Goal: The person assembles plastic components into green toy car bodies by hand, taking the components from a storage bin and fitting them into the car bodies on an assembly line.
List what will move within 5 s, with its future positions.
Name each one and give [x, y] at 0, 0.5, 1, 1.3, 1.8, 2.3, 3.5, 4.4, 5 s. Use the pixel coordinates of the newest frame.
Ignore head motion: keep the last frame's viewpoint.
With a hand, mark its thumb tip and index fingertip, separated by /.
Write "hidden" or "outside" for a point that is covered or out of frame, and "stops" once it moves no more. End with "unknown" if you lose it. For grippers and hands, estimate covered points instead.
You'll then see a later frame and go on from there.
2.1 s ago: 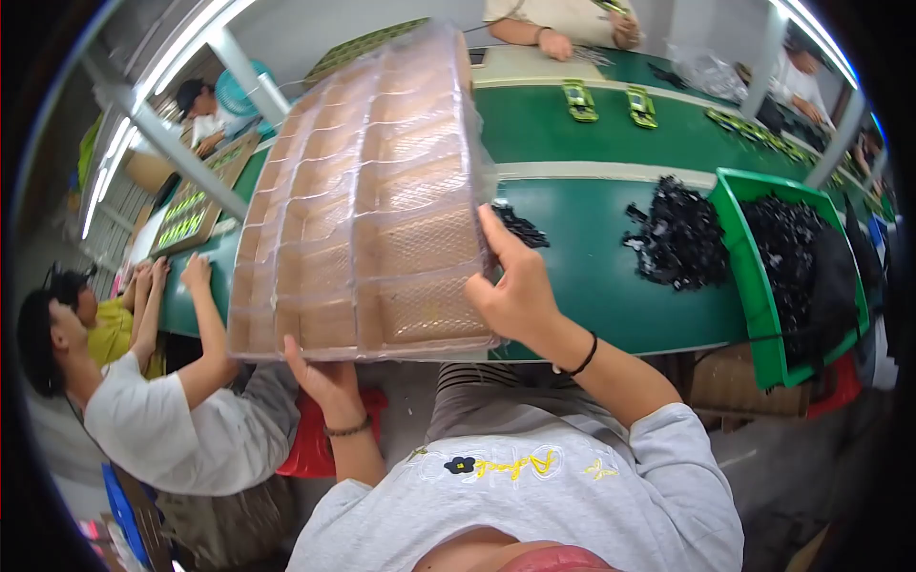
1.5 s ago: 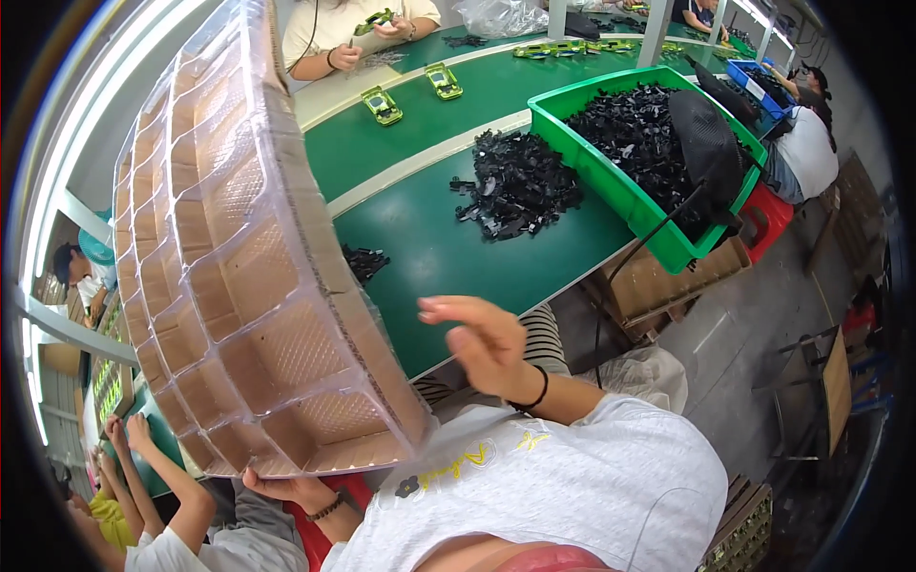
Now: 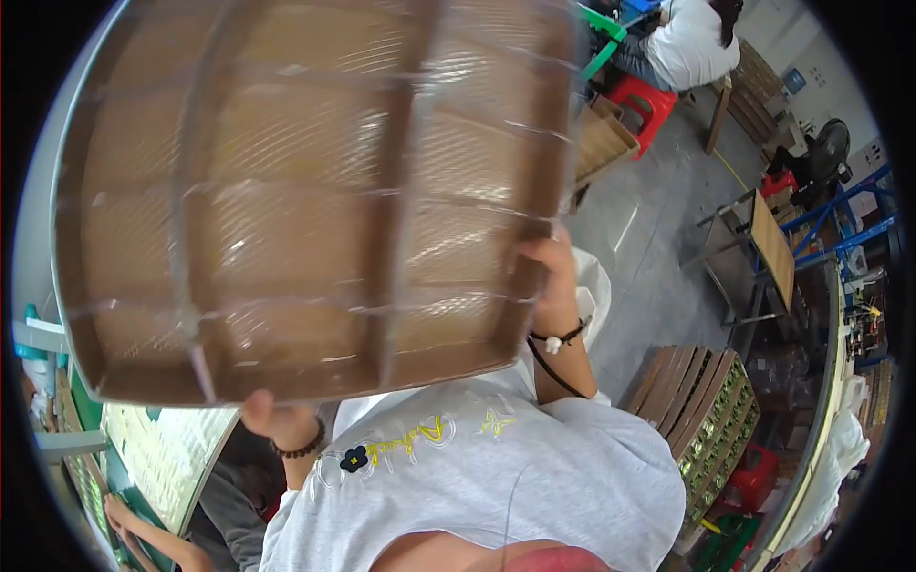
empty cardboard tray with clear dividers: [315, 193] [716, 131] [704, 252] [632, 215] [557, 157] [567, 158] [567, 149] [532, 183] [532, 183]
left hand: [252, 408]/[247, 346] [527, 350]/[564, 331] [486, 335]/[501, 308] [436, 323]/[443, 296] [412, 321]/[418, 302] [394, 301]/[398, 289] [398, 292]/[401, 282] [408, 272]/[412, 266] [338, 300]/[340, 290]
right hand: [530, 253]/[518, 215] [708, 293]/[712, 276] [694, 309]/[698, 309] [633, 272]/[640, 272] [524, 198]/[533, 206] [496, 219]/[521, 222] [557, 203]/[555, 214] [505, 292]/[510, 289] [437, 213]/[430, 206]

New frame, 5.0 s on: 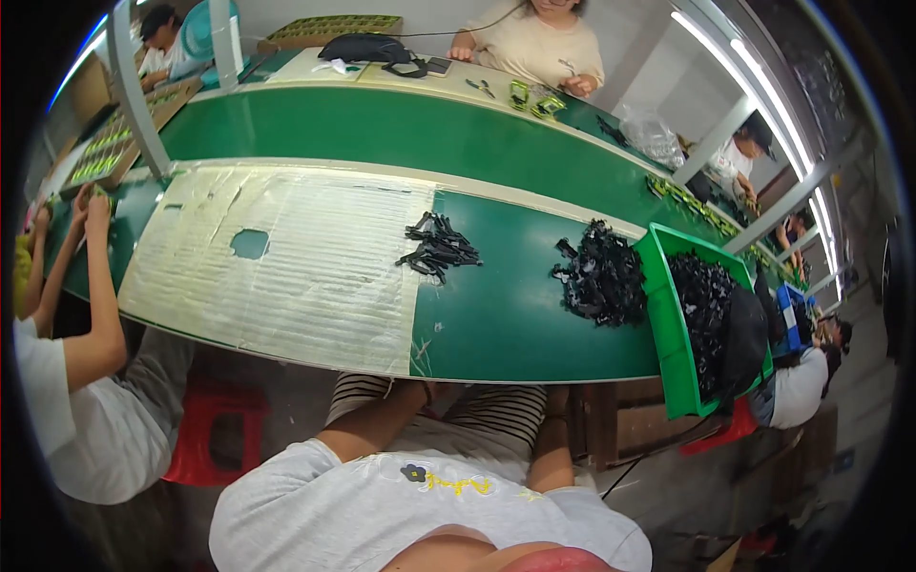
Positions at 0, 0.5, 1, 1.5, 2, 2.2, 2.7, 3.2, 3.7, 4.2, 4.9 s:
small pile of black plastic strips: [438, 247] [438, 247] [438, 247] [467, 248] [481, 288] [486, 275] [494, 279] stops
white woven sack: [560, 496] [560, 496] [560, 496] [560, 496] [560, 496] [560, 496] [550, 495] [557, 487] [542, 496] [563, 494] [517, 504]
left hand: [452, 356]/[457, 349] [445, 364]/[448, 354] [381, 438]/[421, 373] [470, 288]/[493, 229] [485, 306]/[499, 284] [481, 287]/[506, 258] [540, 447]/[528, 450] [527, 485]/[530, 472] [525, 453]/[520, 442] [544, 471]/[534, 473] [530, 475]/[535, 474]
right hand: [553, 369]/[553, 359] [461, 343]/[461, 335] [461, 339]/[456, 328] [464, 343]/[457, 329] [458, 347]/[455, 332] [480, 332]/[480, 320] [520, 499]/[522, 510] [558, 485]/[556, 485] [515, 502]/[523, 500] [518, 480]/[519, 469] [503, 485]/[500, 482]

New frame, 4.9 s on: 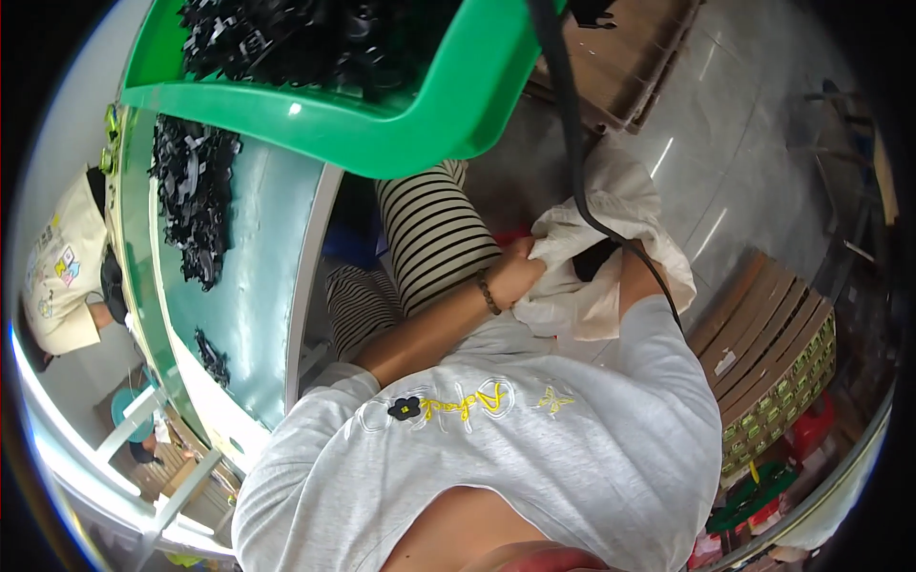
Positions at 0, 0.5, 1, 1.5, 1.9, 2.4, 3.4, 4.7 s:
white woven sack: [601, 250] [579, 252] [584, 234] [594, 250] [575, 258] [548, 281] [337, 404] [337, 404]
large handful of black plastic strips: hidden hidden hidden [629, 236] [605, 240] [614, 254] [544, 301] [182, 301]
left hand: [540, 267]/[554, 247] [532, 246]/[540, 234] [609, 277]/[625, 260] [556, 282]/[571, 239] [562, 321]/[553, 297] [553, 232]/[531, 218] [475, 298]/[551, 252] [200, 371]/[196, 345]
right hand: [584, 222]/[579, 221] [525, 219]/[521, 218] [581, 228]/[578, 227] [625, 229]/[614, 227] [615, 226]/[596, 224] [636, 239]/[607, 220] [573, 289]/[502, 282] [162, 302]/[170, 293]

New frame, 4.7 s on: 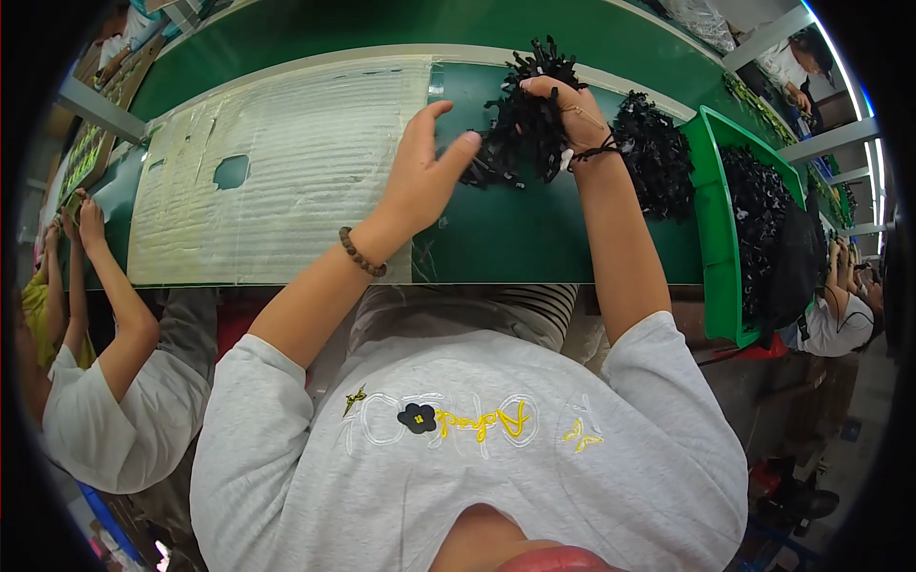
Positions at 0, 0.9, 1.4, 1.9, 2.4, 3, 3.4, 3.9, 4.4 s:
large handful of black plastic strips: [532, 114] [530, 102] [515, 141] [494, 142] [498, 154] [516, 156] [510, 145] [514, 151] [514, 151]
left hand: [464, 133]/[447, 108] [530, 156]/[535, 145] [458, 160]/[454, 151] [490, 246]/[486, 238] [503, 121]/[493, 118] [510, 130]/[503, 95] [509, 243]/[547, 179] [496, 227]/[509, 165] [493, 229]/[496, 129]
right hand: [527, 83]/[519, 86] [509, 86]/[523, 73] [505, 107]/[518, 83] [487, 160]/[495, 84] [470, 156]/[493, 75] [533, 90]/[524, 80] [570, 9]/[565, 7] outside outside

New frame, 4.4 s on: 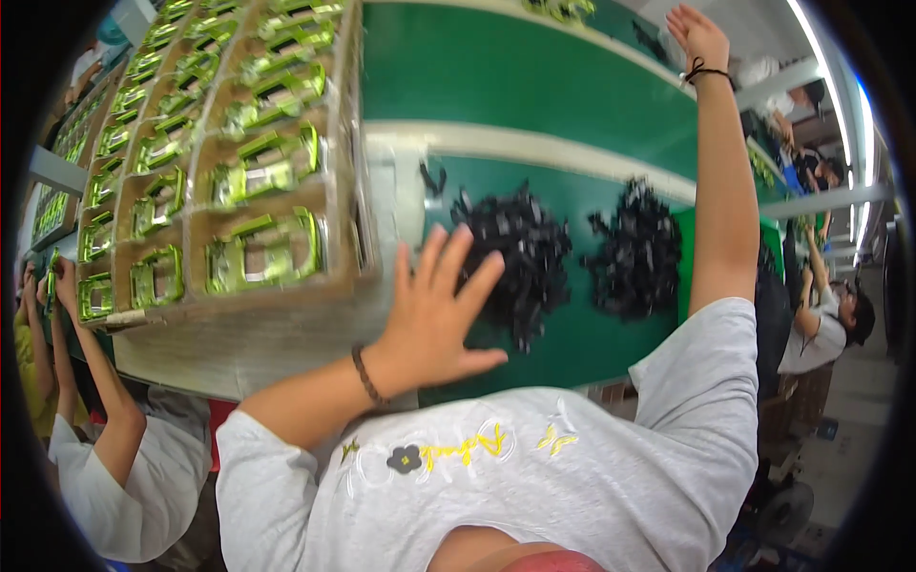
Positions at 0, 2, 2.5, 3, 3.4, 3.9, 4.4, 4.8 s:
green toy car body: [262, 250] [262, 250] [261, 284] [365, 309] [480, 242] [480, 246] [488, 271] [474, 272]
small black plastic part: hidden hidden hidden hidden hidden [572, 252] [595, 258] [501, 336]
left hand: [490, 351]/[496, 262] [162, 558]/[167, 556] [249, 312]/[249, 285] [417, 371]/[352, 249] [462, 228]/[512, 212] [462, 230]/[497, 199] [430, 225]/[505, 211] [421, 230]/[524, 254]
right hand: [680, 14]/[675, 5] outside [607, 282]/[613, 276] [599, 256]/[599, 242] [596, 249]/[591, 233] [589, 259]/[591, 255] [604, 279]/[607, 264] [538, 352]/[526, 345]

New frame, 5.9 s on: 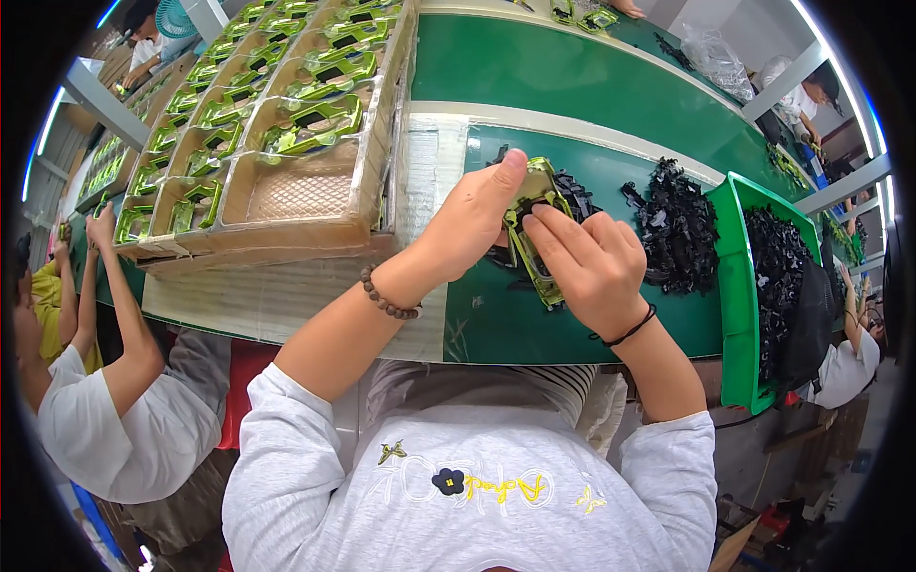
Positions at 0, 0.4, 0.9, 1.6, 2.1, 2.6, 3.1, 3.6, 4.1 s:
green toy car body: [535, 232] [539, 227] [536, 229] [475, 198] [494, 218] [507, 228] [515, 234] [534, 252] [544, 266]
thin black plastic strip: hidden hidden hidden [573, 240] [585, 250] [623, 208] [611, 188] [536, 173] [541, 187]
left hand: [514, 151]/[544, 188] [532, 198]/[533, 180] [532, 209]/[530, 180] [487, 161]/[511, 168] [506, 184]/[512, 173] [522, 196]/[529, 176] [523, 203]/[532, 177] [533, 217]/[542, 196] [546, 231]/[557, 209]
right hand: [554, 241]/[539, 218] [556, 228]/[556, 210] [557, 207]/[556, 170] [596, 255]/[587, 250] [600, 258]/[597, 252] [627, 210]/[623, 200] [620, 193]/[619, 184] [565, 200]/[551, 174] [571, 197]/[567, 175]

